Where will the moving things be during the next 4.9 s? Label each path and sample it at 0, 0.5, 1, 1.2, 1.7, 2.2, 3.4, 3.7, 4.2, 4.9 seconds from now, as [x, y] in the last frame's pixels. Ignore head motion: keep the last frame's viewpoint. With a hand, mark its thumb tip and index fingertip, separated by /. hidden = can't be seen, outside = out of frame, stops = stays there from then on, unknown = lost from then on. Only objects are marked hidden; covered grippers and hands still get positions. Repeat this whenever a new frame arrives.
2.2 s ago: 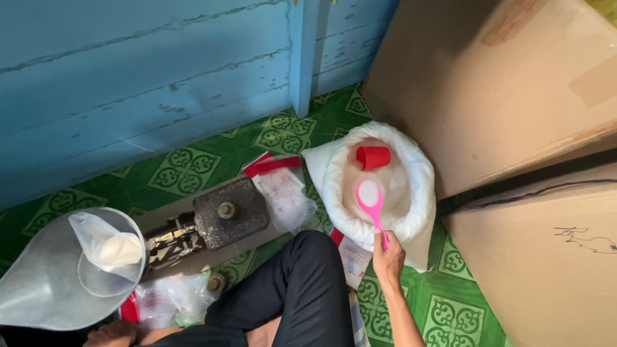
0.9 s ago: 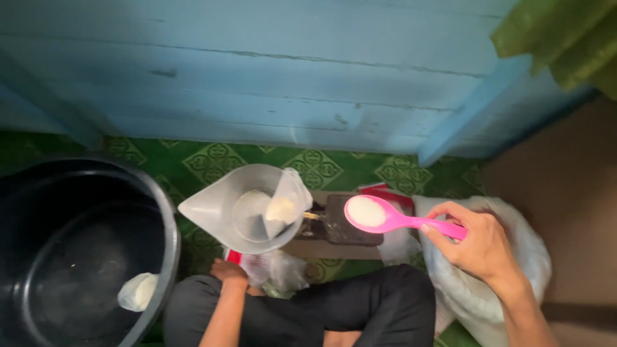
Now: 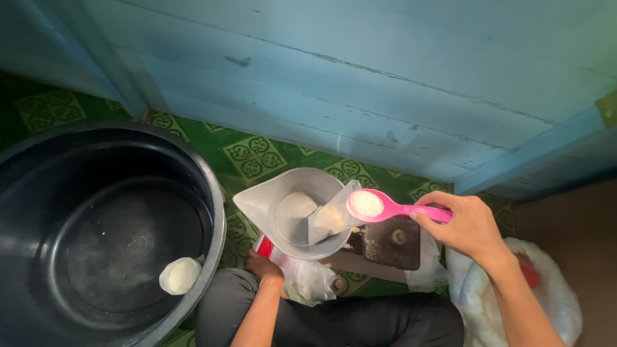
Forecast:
pink plastic spoon: [391, 208] [373, 211] [369, 212] [367, 212] [366, 213] [367, 213] [380, 211] [381, 211] [381, 209] [375, 210]
right hand: [419, 217]/[423, 208] [396, 216]/[401, 210] [391, 219]/[398, 213] [390, 218]/[396, 214] [388, 219]/[397, 214] [390, 219]/[399, 216] [405, 222]/[412, 211] [406, 220]/[414, 210] [405, 219]/[414, 210] [396, 217]/[406, 207]

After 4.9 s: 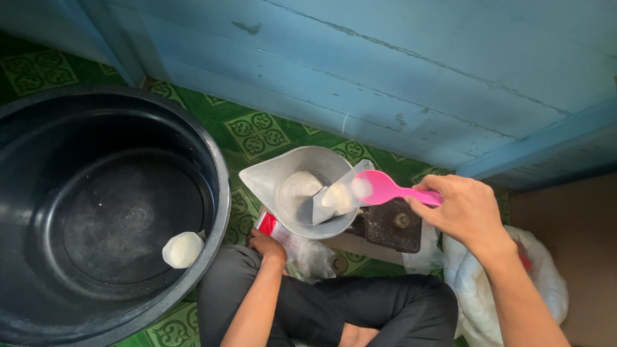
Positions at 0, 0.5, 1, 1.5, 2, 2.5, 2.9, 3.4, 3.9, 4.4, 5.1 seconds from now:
pink plastic spoon: [393, 191] [380, 190] [363, 190] [371, 189] [405, 188] [467, 254] [470, 287] [524, 313] [522, 325] [500, 304] [490, 294]
left hand: [268, 244]/[255, 237] [263, 239]/[258, 237] [264, 239]/[259, 238] [263, 240]/[258, 238] [262, 237]/[257, 236] [259, 242]/[250, 239] [258, 247]/[251, 245] [253, 239]/[244, 240] [247, 237]/[238, 236] [246, 239]/[237, 239] [246, 246]/[241, 244]
right hand: [416, 199]/[425, 190] [389, 197]/[405, 193] [372, 191]/[384, 189] [384, 192]/[397, 189] [425, 205]/[432, 198] [492, 286]/[493, 273] [483, 320]/[479, 311] [522, 345]/[523, 336] outside/[523, 333] [491, 324]/[495, 312] [485, 310]/[484, 298]

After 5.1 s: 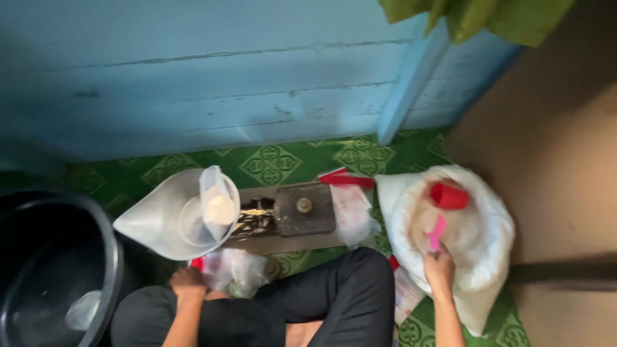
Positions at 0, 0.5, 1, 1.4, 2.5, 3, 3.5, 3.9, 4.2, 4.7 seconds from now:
pink plastic spoon: [436, 234] [438, 242] [446, 242] [446, 242] [438, 238] [442, 240] [447, 237] [456, 235] [465, 226] [371, 201]
right hand: [434, 254]/[434, 241] [436, 265]/[439, 253] [441, 267]/[449, 253] [442, 267]/[450, 253] [441, 262]/[439, 258] [439, 265]/[445, 256] [444, 262]/[449, 256] [457, 261]/[464, 256] [472, 253]/[483, 249] [393, 226]/[400, 214]

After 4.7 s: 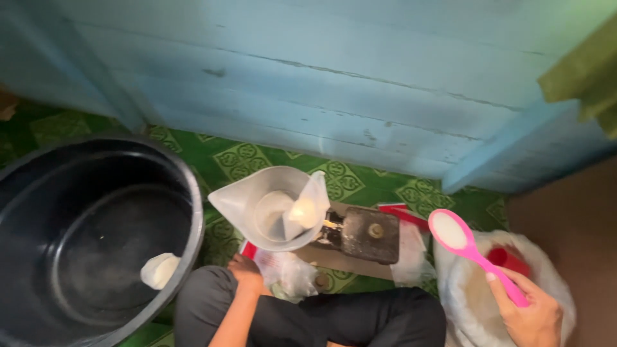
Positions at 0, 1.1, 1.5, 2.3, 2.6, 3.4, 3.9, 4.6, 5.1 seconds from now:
pink plastic spoon: [470, 252] [358, 188] [353, 190] [339, 193] [335, 193] [325, 192] [313, 195] stops
left hand: [246, 263]/[239, 261] [290, 192]/[282, 192] [297, 188]/[290, 180] [301, 192]/[299, 184] [301, 193]/[299, 186] [287, 301]/[282, 302] [281, 296]/[278, 295] [279, 293]/[274, 288] [280, 292]/[275, 286]
right hand: [493, 282]/[500, 273] [382, 197]/[386, 190] [377, 195]/[380, 189] [359, 194]/[361, 193] [354, 191]/[357, 190] [343, 192]/[346, 185] [329, 194]/[334, 188] [326, 196]/[331, 189] [324, 198]/[330, 190]

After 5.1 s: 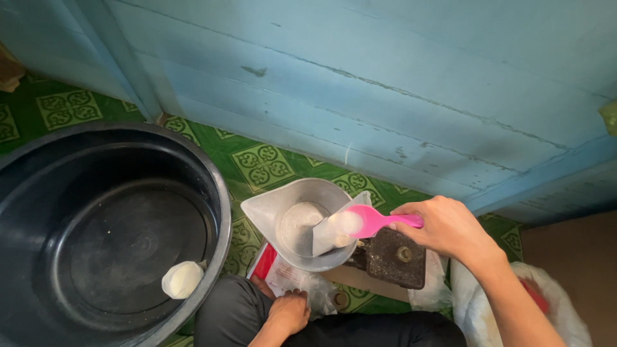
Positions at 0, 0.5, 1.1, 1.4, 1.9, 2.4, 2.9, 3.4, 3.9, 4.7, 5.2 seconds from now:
pink plastic spoon: [380, 221] [378, 223] [389, 221] [410, 220] [465, 245] [514, 301] outside [529, 334] [537, 344] outside outside
left hand: [306, 309]/[300, 301] [307, 308]/[302, 300] [306, 307]/[301, 300] [306, 306]/[303, 299] [304, 309]/[302, 301] [297, 308]/[293, 303] [288, 300]/[285, 296] [285, 302]/[280, 302] stops
right hand: [400, 226]/[402, 217] [393, 231]/[398, 217] [402, 236]/[411, 224] [423, 237]/[430, 221] [495, 271]/[494, 253] [527, 340]/[522, 322] outside outside/[526, 345] outside outside outside

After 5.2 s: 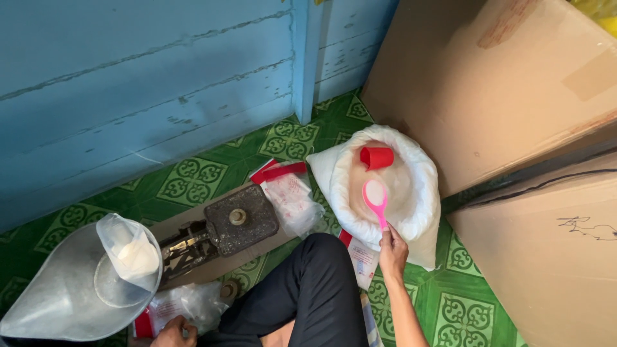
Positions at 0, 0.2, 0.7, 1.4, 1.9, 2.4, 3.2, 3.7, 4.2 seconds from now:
pink plastic spoon: [379, 207] [381, 207] [381, 202] [250, 210] [128, 239] [91, 248] [75, 259] [78, 258] [64, 267]
left hand: [189, 329]/[185, 331] [189, 328]/[186, 328] [193, 329]/[189, 327] [203, 331]/[199, 327] [213, 325]/[208, 322] [216, 322]/[209, 319] [213, 322]/[206, 319] [212, 321]/[206, 319] [206, 325]/[202, 325]
right hand: [386, 231]/[384, 222] [386, 232]/[387, 223] [389, 227]/[392, 216] [280, 222]/[278, 204] [146, 237]/[147, 221] [102, 247]/[112, 227] [82, 254]/[90, 235] [85, 252]/[94, 232] [66, 261]/[77, 240]

